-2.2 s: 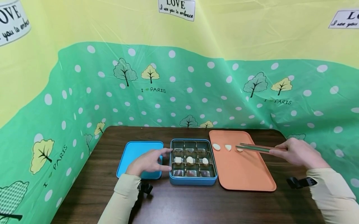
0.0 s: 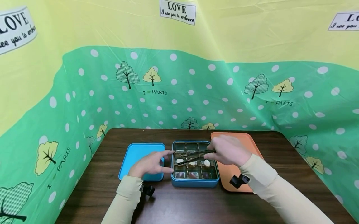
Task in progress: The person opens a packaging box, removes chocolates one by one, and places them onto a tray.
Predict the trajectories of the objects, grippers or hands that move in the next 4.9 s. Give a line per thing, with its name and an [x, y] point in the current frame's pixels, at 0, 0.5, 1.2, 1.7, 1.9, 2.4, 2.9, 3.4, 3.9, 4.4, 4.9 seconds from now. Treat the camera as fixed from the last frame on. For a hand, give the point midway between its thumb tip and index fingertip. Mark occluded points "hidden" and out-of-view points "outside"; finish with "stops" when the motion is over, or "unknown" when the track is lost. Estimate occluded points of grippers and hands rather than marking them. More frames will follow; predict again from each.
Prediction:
metal tongs: [198, 156] [195, 155] [195, 156] [197, 151] [201, 150] [215, 143] [233, 142] [242, 150] [242, 156] [242, 156] [241, 150]
square white chocolate: [179, 161] [179, 161] [179, 161] [180, 155] [183, 152] [193, 144] [211, 142] [220, 149] [222, 157] stops
right hand: [211, 156] [210, 158] [210, 160] [214, 157] [219, 154] [232, 149] [247, 146] [256, 155] [257, 162] [258, 162] [255, 155]

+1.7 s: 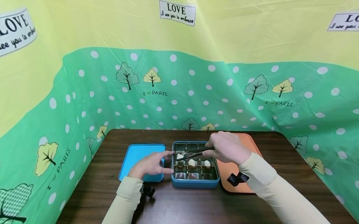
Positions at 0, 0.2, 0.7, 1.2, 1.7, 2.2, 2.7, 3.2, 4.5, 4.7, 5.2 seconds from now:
metal tongs: [197, 152] [201, 150] [215, 144] [233, 143] [242, 150] [242, 157] [242, 157] [241, 150] [211, 157] stops
square white chocolate: [180, 156] [183, 153] [193, 145] [211, 143] [220, 150] [222, 158] stops
right hand: [214, 157] [219, 154] [232, 150] [247, 146] [256, 156] [257, 163] [258, 163] [255, 156] [228, 162] [227, 161] [223, 161]

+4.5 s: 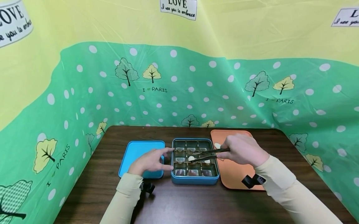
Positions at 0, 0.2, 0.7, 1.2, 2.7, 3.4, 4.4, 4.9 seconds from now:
metal tongs: [211, 154] [210, 155] [209, 154] [208, 155] [215, 150] [234, 147] [254, 154] [253, 154]
round white chocolate: [191, 159] [191, 159] [193, 159] [192, 158] [194, 152] [211, 147] [234, 155] [233, 156]
right hand: [229, 159] [227, 159] [224, 158] [225, 158] [232, 156] [250, 153] [269, 159] [267, 161]

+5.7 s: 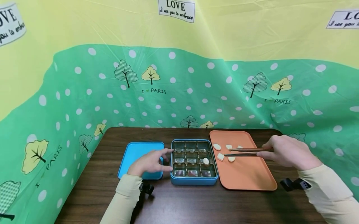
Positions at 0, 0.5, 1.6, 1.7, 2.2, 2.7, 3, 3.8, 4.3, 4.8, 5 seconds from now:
metal tongs: [250, 152] [240, 151] [222, 155] [222, 155] [220, 155] [218, 155] [217, 155] [219, 155] [221, 154] [225, 152] [229, 150]
oval white chocolate: [206, 161] [206, 161] [206, 161] [206, 161] [205, 160] [205, 160] [205, 160] [204, 159] [206, 158] [207, 155] [209, 153]
right hand: [265, 156] [255, 157] [236, 161] [236, 161] [233, 159] [231, 158] [231, 159] [232, 159] [235, 161] [239, 158] [243, 157]

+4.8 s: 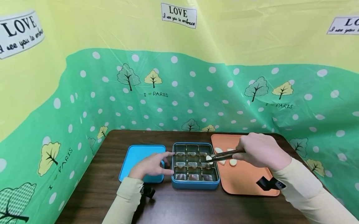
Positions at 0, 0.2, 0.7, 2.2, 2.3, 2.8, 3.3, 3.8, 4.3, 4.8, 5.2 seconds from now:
metal tongs: [227, 155] [231, 153] [243, 150] [263, 159] [263, 159] [262, 152] [248, 150] [231, 155] [213, 161] [203, 166] [199, 166]
oval white chocolate: [209, 159] [211, 156] [221, 151] [245, 163] stops
right hand: [241, 162] [245, 160] [257, 155] [279, 163] [279, 163] [278, 158] [262, 154] [246, 160] [227, 163] [217, 166] [220, 167]

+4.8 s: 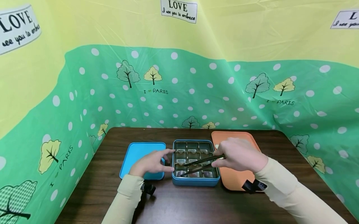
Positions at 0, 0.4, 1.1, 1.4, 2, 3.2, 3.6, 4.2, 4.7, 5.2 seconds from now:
metal tongs: [204, 163] [200, 163] [196, 163] [195, 163] [194, 164] [201, 158] [210, 155] [236, 154] [248, 162] [247, 165]
dark brown chocolate: [180, 174] [180, 174] [180, 174] [180, 174] [180, 173] [183, 165] [189, 161] [212, 157] [226, 165] [226, 168]
right hand: [218, 163] [220, 164] [215, 165] [214, 164] [212, 166] [220, 161] [228, 160] [255, 159] [265, 166] [265, 169]

